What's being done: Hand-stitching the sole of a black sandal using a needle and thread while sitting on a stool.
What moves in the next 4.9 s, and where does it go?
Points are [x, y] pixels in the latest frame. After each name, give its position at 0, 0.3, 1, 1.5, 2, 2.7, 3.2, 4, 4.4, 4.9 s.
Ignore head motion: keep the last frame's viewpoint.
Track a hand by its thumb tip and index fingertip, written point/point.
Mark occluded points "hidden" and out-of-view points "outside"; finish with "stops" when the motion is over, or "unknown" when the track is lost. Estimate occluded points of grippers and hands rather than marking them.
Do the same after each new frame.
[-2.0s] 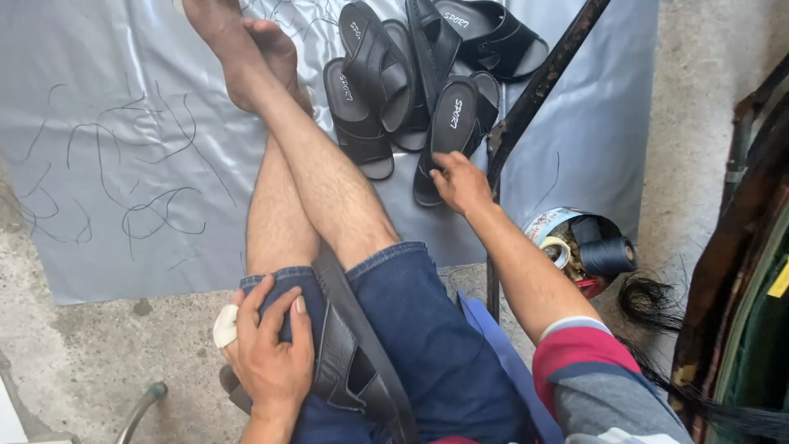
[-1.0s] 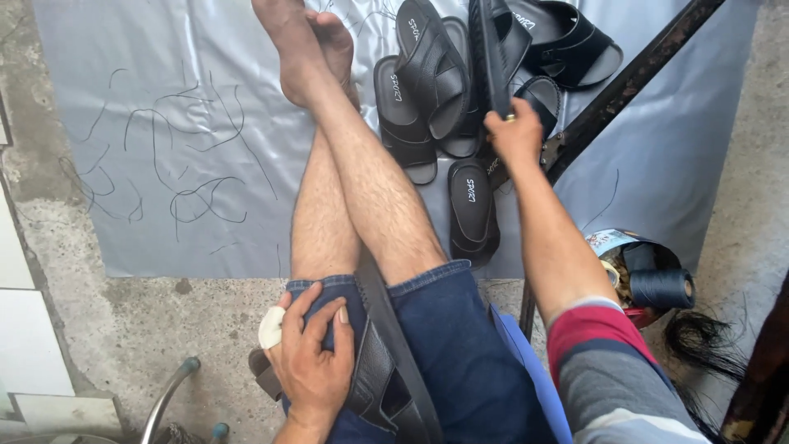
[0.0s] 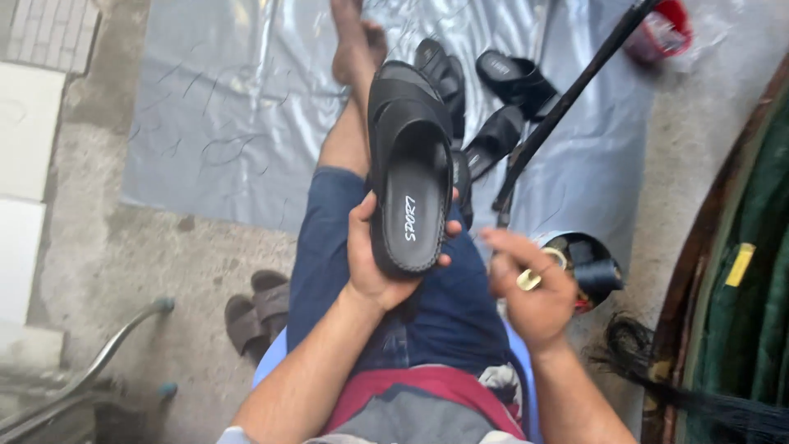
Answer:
black cross-strap sandal: [409, 166] [384, 200] [353, 208] [363, 212] [357, 214] [321, 199] [332, 213] [350, 228] [337, 233] [366, 240]
stitching awl with brass collar: [530, 279] [511, 277] [464, 310] [414, 353] [410, 348] [460, 326] [485, 283] [464, 261] [473, 269] [490, 262]
left hand: [370, 190]/[435, 183] [357, 223]/[408, 207] [322, 237]/[387, 206] [327, 241]/[388, 207] [302, 231]/[378, 214] [333, 252]/[357, 227] [344, 257]/[362, 239] [353, 271]/[374, 258] [336, 244]/[375, 230] [381, 273]/[397, 264]
right hand: [490, 257]/[495, 233] [481, 260]/[480, 238] [430, 308]/[423, 304] [381, 352]/[365, 333] [383, 343]/[361, 331] [434, 318]/[420, 312] [460, 269]/[453, 260] [437, 243]/[432, 237] [444, 258]/[444, 252] [460, 245]/[468, 214]

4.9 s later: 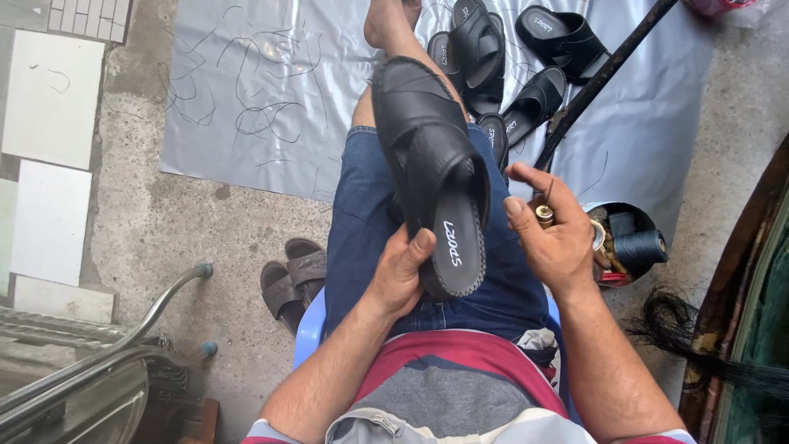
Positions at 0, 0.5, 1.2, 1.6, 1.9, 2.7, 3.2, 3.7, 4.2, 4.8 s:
black cross-strap sandal: [432, 175] [445, 184] [454, 176] [454, 178] [447, 181] [441, 183] [441, 180] [442, 182] [465, 196] [500, 202]
stitching awl with brass collar: [544, 215] [523, 231] [537, 239] [528, 235] [518, 235] [507, 245] [506, 252] [538, 236] [548, 207] [578, 199]
left hand: [431, 223]/[444, 217] [444, 232]/[452, 226] [457, 256]/[451, 236] [416, 223]/[424, 186] [400, 213]/[438, 200] [395, 221]/[422, 200] [383, 214]/[426, 195] [417, 243]/[414, 207] [430, 263]/[415, 201] [493, 267]/[449, 182]
right hand: [511, 198]/[521, 166] [485, 221]/[505, 190] [508, 227]/[538, 191] [487, 222]/[514, 194] [473, 223]/[501, 194] [459, 235]/[486, 209] [458, 245]/[482, 217] [506, 214]/[505, 197] [507, 202]/[543, 149] [555, 173]/[561, 142]

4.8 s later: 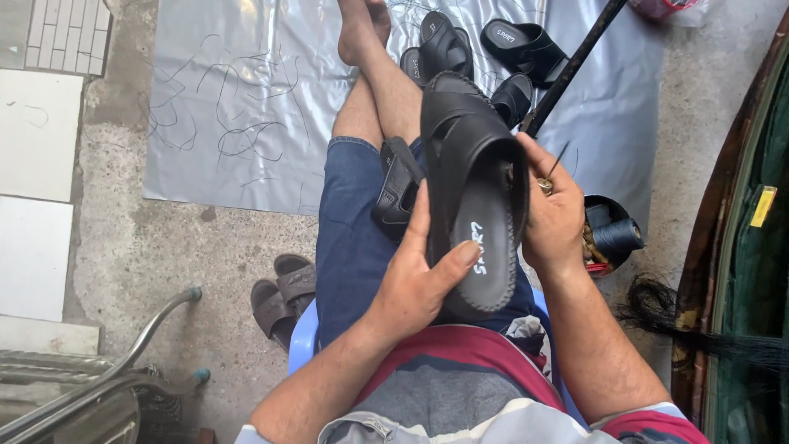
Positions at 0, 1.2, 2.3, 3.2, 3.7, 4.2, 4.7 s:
black cross-strap sandal: [473, 191] [344, 133] [390, 244] [403, 301] stops
stitching awl with brass collar: [545, 184] [528, 212] [525, 216] [478, 222] [497, 215] [512, 212] [490, 253]
left hand: [470, 249]/[424, 176] [394, 226]/[301, 157] [352, 295]/[349, 242] [358, 316]/[377, 283] [363, 319]/[381, 280] [365, 321]/[384, 278] [365, 312]/[381, 281]
right hand: [521, 162]/[525, 133] [506, 190]/[500, 174] [492, 198]/[491, 180] [458, 218]/[439, 209] [463, 209]/[459, 212] [481, 199]/[474, 202] [460, 259]/[462, 245]

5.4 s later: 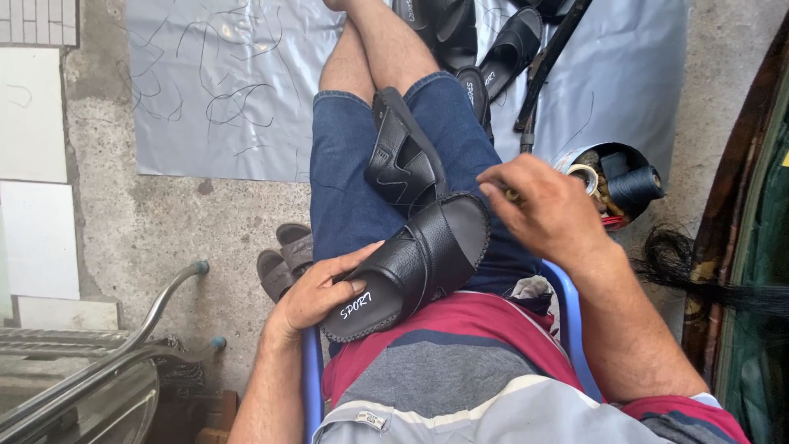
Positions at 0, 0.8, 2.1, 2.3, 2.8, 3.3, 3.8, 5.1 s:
black cross-strap sandal: [407, 268] [401, 251] [213, 204] [215, 196] [281, 137] [307, 135] [256, 145] [232, 163]
black sandal with side buckle: [509, 52] [509, 52] [509, 52] [509, 52] [509, 52] [509, 52] [510, 49] [422, 46]
stitching awl with brass collar: [512, 195] [534, 233] [553, 164] [538, 168] [516, 173] [511, 116] [509, 66] [518, 77]
left hand: [365, 284]/[383, 241] [336, 254]/[361, 219] [222, 266]/[215, 250] [204, 209]/[215, 213] [254, 152]/[230, 154] [324, 139]/[301, 126] [264, 146]/[240, 155] [397, 91]/[377, 56]
right hand: [486, 189]/[484, 181] [500, 245]/[489, 224] [554, 111]/[551, 105] [534, 120]/[529, 121] [507, 135]/[500, 136] [501, 89]/[500, 94] [500, 40]/[504, 33] [480, 82]/[452, 30]

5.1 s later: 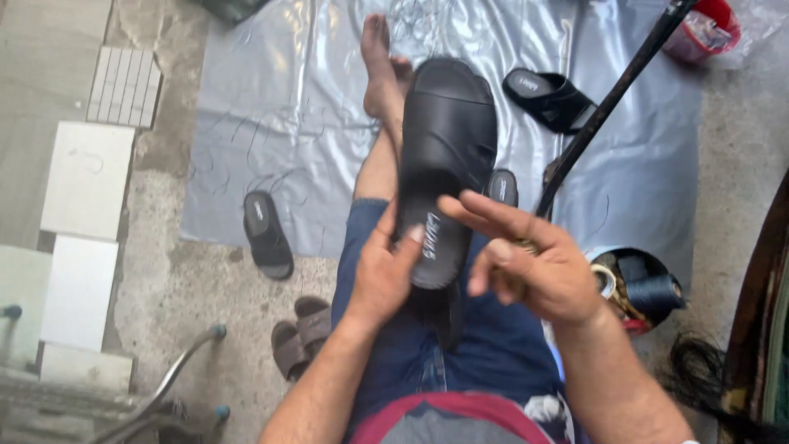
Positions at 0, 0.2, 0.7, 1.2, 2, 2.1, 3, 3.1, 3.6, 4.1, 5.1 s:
black sandal with side buckle: [444, 170] [410, 187] [408, 186] [419, 193] [448, 221] [448, 222] [452, 241] [454, 237] [459, 226] [446, 207] [424, 195]
stitching awl with brass collar: [526, 247] [541, 290] [505, 297] [496, 321] stops
left hand: [419, 229]/[403, 192] [386, 244]/[380, 213] [382, 266]/[385, 234] [389, 273]/[388, 236] [416, 306]/[397, 263] [417, 306]/[398, 263] [405, 307]/[406, 272] [406, 306]/[410, 272] [411, 306]/[410, 264] [419, 326]/[410, 257] [424, 332]/[368, 260]
right hand: [493, 250]/[469, 197] [532, 259]/[514, 237] [482, 285]/[476, 272] [482, 286]/[476, 274] [482, 284]/[477, 273] [482, 285]/[477, 273] [482, 286]/[478, 276] [482, 289]/[478, 279] [483, 291]/[480, 285] [481, 286]/[479, 275] [481, 285]/[476, 273]

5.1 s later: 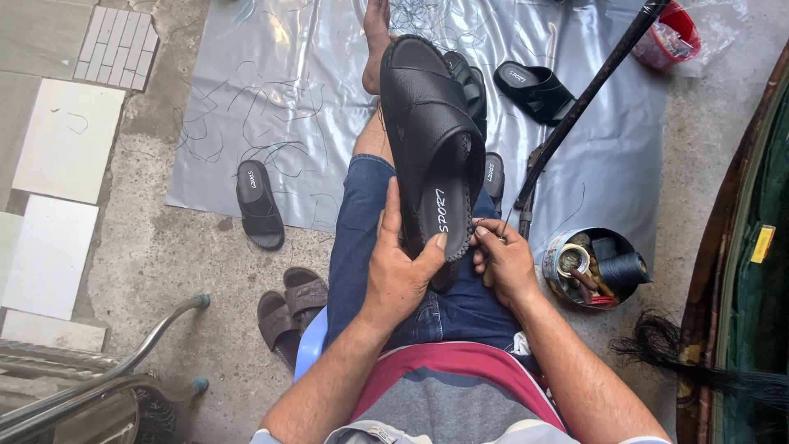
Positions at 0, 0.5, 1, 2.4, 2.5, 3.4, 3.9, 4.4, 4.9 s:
black sandal with side buckle: [432, 146] [434, 148] [322, 173] [211, 218] stops
black sandal with stitched strap: [445, 274] [445, 274] [445, 274] [445, 274] [445, 274] [445, 274] [445, 274] [420, 195] [419, 172]
stitching awl with brass collar: [492, 265] [491, 265] [491, 270] [488, 271] [489, 271] [504, 266] [538, 210] [477, 256] [471, 257]
left hand: [437, 242]/[389, 178] [436, 244]/[389, 184] [316, 211]/[305, 196] [334, 230]/[322, 188] [337, 231]/[339, 200] [452, 289]/[453, 248] [183, 233]/[177, 238] [400, 249]/[395, 218] [416, 271]/[404, 248]
right hand: [479, 230]/[474, 221] [479, 231]/[474, 222] [480, 232]/[476, 222] [476, 231]/[472, 222] [477, 232]/[474, 223] [476, 270]/[472, 271] [531, 214]/[520, 188] [449, 268]/[460, 230] [444, 262]/[460, 231]

